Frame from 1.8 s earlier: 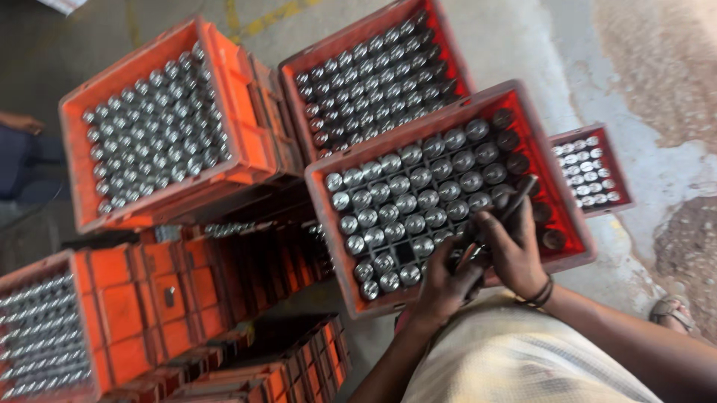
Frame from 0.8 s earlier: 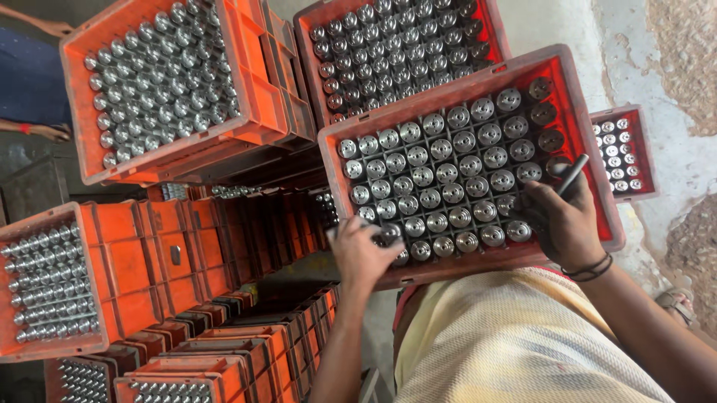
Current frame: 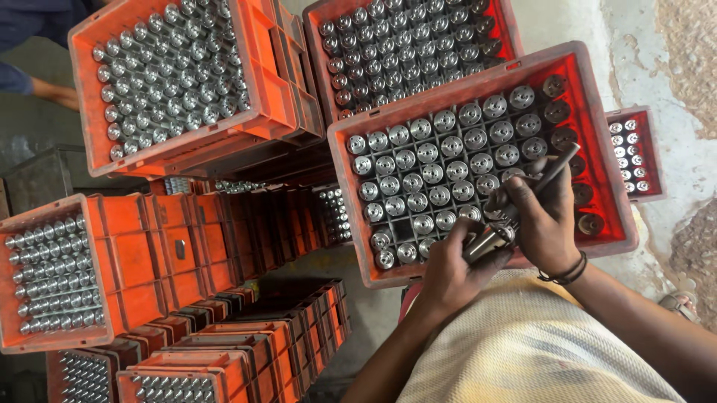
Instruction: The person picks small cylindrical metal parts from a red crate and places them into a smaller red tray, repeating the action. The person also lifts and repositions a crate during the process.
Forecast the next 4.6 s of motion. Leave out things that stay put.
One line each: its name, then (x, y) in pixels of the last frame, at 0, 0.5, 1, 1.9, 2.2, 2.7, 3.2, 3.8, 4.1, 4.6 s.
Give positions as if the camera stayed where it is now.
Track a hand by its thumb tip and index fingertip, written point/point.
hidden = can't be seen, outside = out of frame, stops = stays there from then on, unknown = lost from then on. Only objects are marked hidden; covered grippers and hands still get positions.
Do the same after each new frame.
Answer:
dark metal rod-shaped gauge tool: (540, 185) (654, 134) (591, 183) (524, 189) (512, 194) (668, 145) (581, 180) (559, 185) (567, 185) (446, 201)
shiny steel cylindrical part: (485, 243) (434, 258) (402, 233) stops
shiny steel cylindrical part: (380, 241) (380, 241) (379, 241) (477, 246) (483, 259) (380, 238) stops
left hand: (508, 259)/(484, 239) (451, 265)/(435, 253) (394, 249)/(367, 233) (494, 250)/(480, 234) (494, 243)/(495, 235) (391, 248)/(378, 230) (368, 219)/(353, 214) (379, 223)/(364, 217) (348, 207)/(338, 208) (382, 224)/(362, 209)
right hand: (511, 185)/(530, 170) (635, 115)/(661, 113) (571, 178)/(588, 166) (499, 190)/(515, 180) (495, 194)/(510, 184) (644, 145)/(644, 149) (559, 174)/(577, 164) (537, 183)/(553, 173) (544, 181)/(557, 169) (438, 222)/(425, 183)

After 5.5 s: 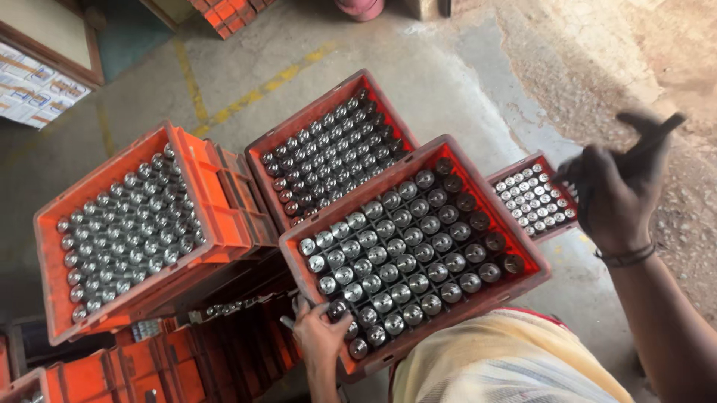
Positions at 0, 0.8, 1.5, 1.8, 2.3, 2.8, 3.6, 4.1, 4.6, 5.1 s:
dark metal rod-shaped gauge tool: (627, 157) (519, 214) (510, 247) (508, 244) (510, 241) (512, 235) (454, 225) (488, 221) (485, 226) (455, 231)
shiny steel cylindrical part: (337, 310) (339, 308) (336, 307) (337, 305) (319, 311) (293, 321) (420, 309) (337, 307) stops
shiny steel cylindrical part: (353, 292) (353, 292) (353, 292) (353, 292) (353, 292) (353, 292) (353, 292) (353, 292) (354, 293) (422, 295)
left hand: (349, 315)/(327, 305) (353, 310)/(336, 302) (344, 316)/(326, 298) (312, 304)/(300, 303) (344, 311)/(339, 306) (294, 333)/(291, 300) (433, 311)/(427, 302) (349, 315)/(330, 297) (367, 300)/(342, 294) (431, 295)/(424, 282)
right hand: (592, 153)/(625, 128) (495, 220)/(507, 205) (484, 251)/(495, 232) (483, 250)/(494, 230) (486, 248)/(496, 229) (488, 239)/(498, 221) (442, 225)/(452, 211) (470, 225)/(479, 209) (467, 230)/(475, 217) (440, 235)/(448, 221)

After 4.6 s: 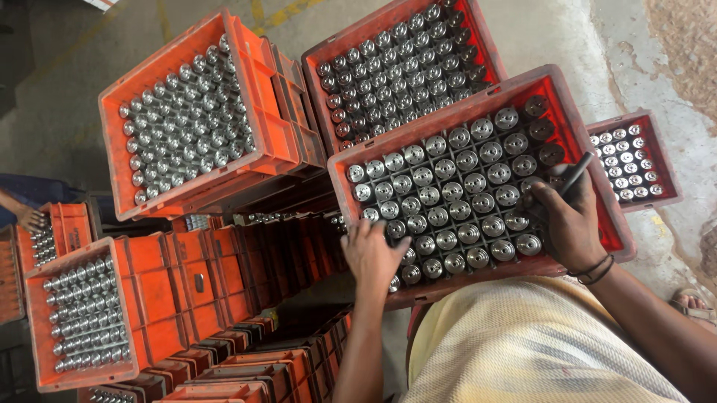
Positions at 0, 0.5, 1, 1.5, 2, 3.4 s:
dark metal rod-shaped gauge tool: (562, 187) (526, 186) (595, 147) (549, 190) (508, 201) (590, 206)
shiny steel cylindrical part: (395, 229) (471, 247) (445, 256) (412, 227) (403, 228) hidden
shiny steel cylindrical part: (417, 224) (417, 224) (417, 224) (417, 224) (469, 251) hidden
shiny steel cylindrical part: (438, 216) (438, 216) (438, 216) (438, 216) (438, 216) (424, 214)
left hand: (407, 239)/(382, 228) (481, 249)/(475, 234) (460, 261)/(443, 247) (423, 231)/(404, 219) (480, 251)/(476, 232) (428, 218)/(429, 201)
right hand: (538, 187)/(552, 174) (507, 187)/(521, 173) (559, 150)/(581, 137) (526, 189)/(540, 179) (493, 195)/(509, 182) (559, 200)/(574, 188)

